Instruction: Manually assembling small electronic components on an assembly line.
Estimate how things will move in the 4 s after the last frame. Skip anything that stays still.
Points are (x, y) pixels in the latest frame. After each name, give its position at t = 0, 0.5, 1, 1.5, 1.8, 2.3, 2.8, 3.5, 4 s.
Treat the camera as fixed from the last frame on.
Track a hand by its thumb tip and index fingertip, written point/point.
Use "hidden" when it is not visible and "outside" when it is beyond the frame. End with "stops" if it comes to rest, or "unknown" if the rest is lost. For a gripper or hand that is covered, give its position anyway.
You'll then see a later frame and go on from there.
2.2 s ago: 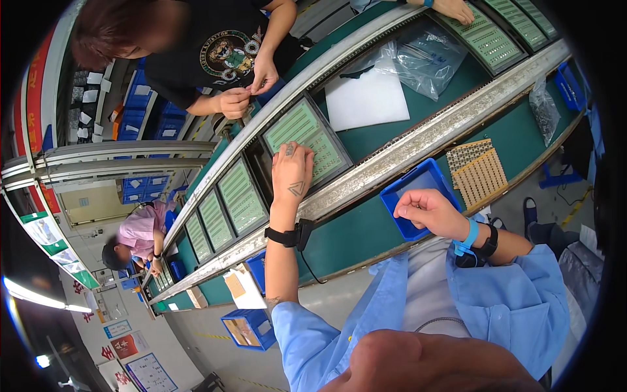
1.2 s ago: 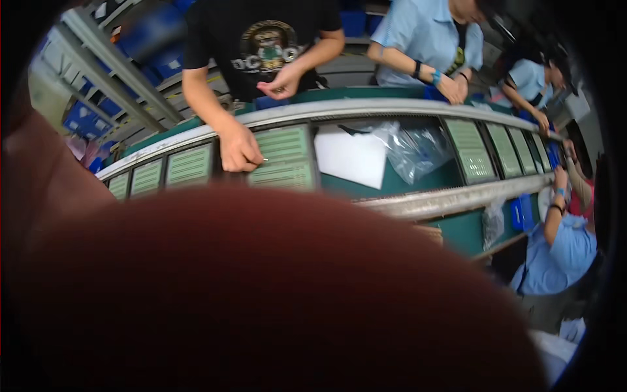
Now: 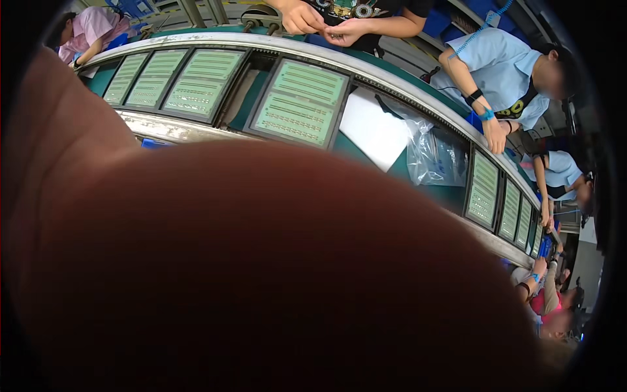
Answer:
left hand: (168, 202)/(47, 160) (153, 147)/(33, 100) unknown
right hand: (339, 237)/(331, 237) (486, 347)/(493, 337) unknown

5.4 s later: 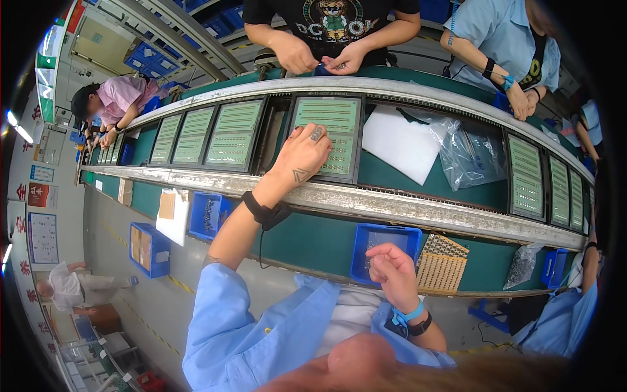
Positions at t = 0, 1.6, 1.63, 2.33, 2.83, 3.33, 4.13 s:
left hand: (326, 151)/(327, 147) (369, 247)/(373, 240) (369, 247)/(374, 240) (364, 252)/(369, 245) (315, 151)/(316, 147) (318, 145)/(316, 142) (329, 189)/(338, 185)
right hand: (374, 257)/(367, 254) (398, 237)/(373, 224) (395, 238)/(371, 225) (374, 250)/(372, 255) (369, 253)/(358, 252) unknown

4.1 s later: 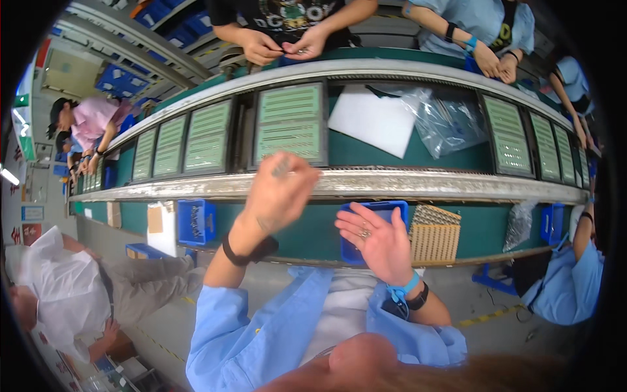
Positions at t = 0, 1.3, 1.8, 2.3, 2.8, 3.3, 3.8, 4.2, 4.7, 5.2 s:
left hand: (306, 175)/(313, 169) (314, 188)/(315, 183) (290, 139)/(290, 135) (291, 139)/(290, 135) (295, 152)/(295, 147) (358, 229)/(366, 224) (360, 235)/(368, 227) (364, 235)/(369, 229) (357, 229)/(357, 220) (283, 155)/(280, 150)
right hand: (397, 205)/(352, 204) (359, 227)/(350, 227) (359, 232)/(349, 228) (359, 232)/(348, 228) (399, 204)/(358, 202) (408, 208)/(356, 203) (407, 208)/(360, 199) (396, 209)/(357, 202) (368, 224)/(366, 230) (360, 226)/(351, 222)

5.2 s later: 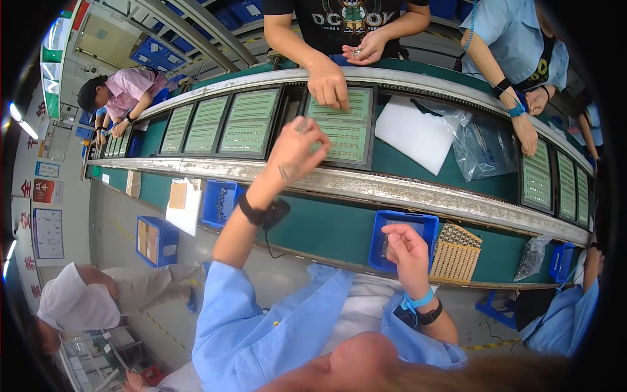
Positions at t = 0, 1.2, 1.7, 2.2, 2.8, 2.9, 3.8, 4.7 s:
left hand: (326, 152)/(325, 147) (331, 135)/(330, 132) (343, 161)/(348, 155) (386, 236)/(395, 232) (371, 240)/(384, 233) (372, 240)/(383, 233) (326, 136)/(323, 134) (330, 135)/(328, 133)
right hand: (391, 233)/(383, 228) (389, 236)/(381, 230) (431, 216)/(388, 207) (434, 222)/(390, 210) (385, 237)/(380, 238) (384, 236)/(380, 238) (384, 238)/(374, 226) (384, 237)/(375, 225)

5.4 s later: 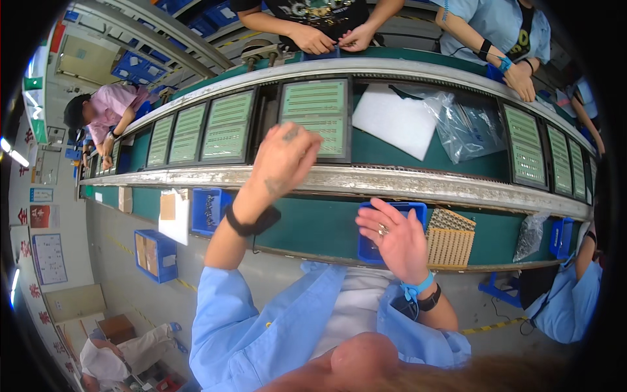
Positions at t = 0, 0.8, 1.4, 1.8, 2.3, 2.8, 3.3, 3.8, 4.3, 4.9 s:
left hand: (315, 152)/(319, 145) (375, 228)/(378, 221) (354, 217)/(356, 212) (297, 129)/(295, 127) (302, 129)/(300, 128) (321, 162)/(323, 157) (374, 239)/(381, 236) (372, 231)/(376, 227) (367, 228)/(366, 223) (370, 225)/(370, 220)
right hand: (409, 207)/(371, 200) (397, 216)/(372, 209) (370, 225)/(368, 226) (367, 229)/(358, 225) (366, 230)/(358, 228) (396, 208)/(364, 202) (415, 209)/(374, 201) (403, 210)/(368, 203) (376, 225)/(366, 224) (376, 223)/(372, 227)

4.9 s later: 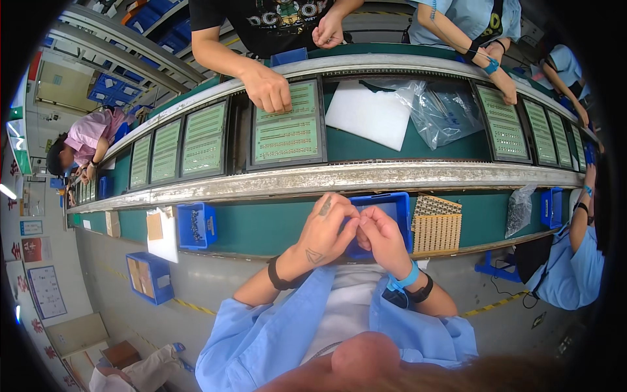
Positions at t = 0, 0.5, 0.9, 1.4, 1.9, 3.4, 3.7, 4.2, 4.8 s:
left hand: (355, 221)/(354, 215) (349, 221)/(346, 210) (350, 227)/(350, 212) (345, 219)/(347, 214) (273, 139)/(272, 135) (329, 204)/(334, 200) (354, 220)/(362, 212) (349, 215)/(351, 211) (344, 215)/(345, 209)
right hand: (361, 217)/(357, 223) (360, 221)/(359, 220) (356, 226)/(358, 225) (358, 220)/(360, 221) (355, 226)/(353, 227) (397, 192)/(359, 192) (408, 193)/(360, 190) (372, 211)/(355, 211) (356, 215)/(354, 212)

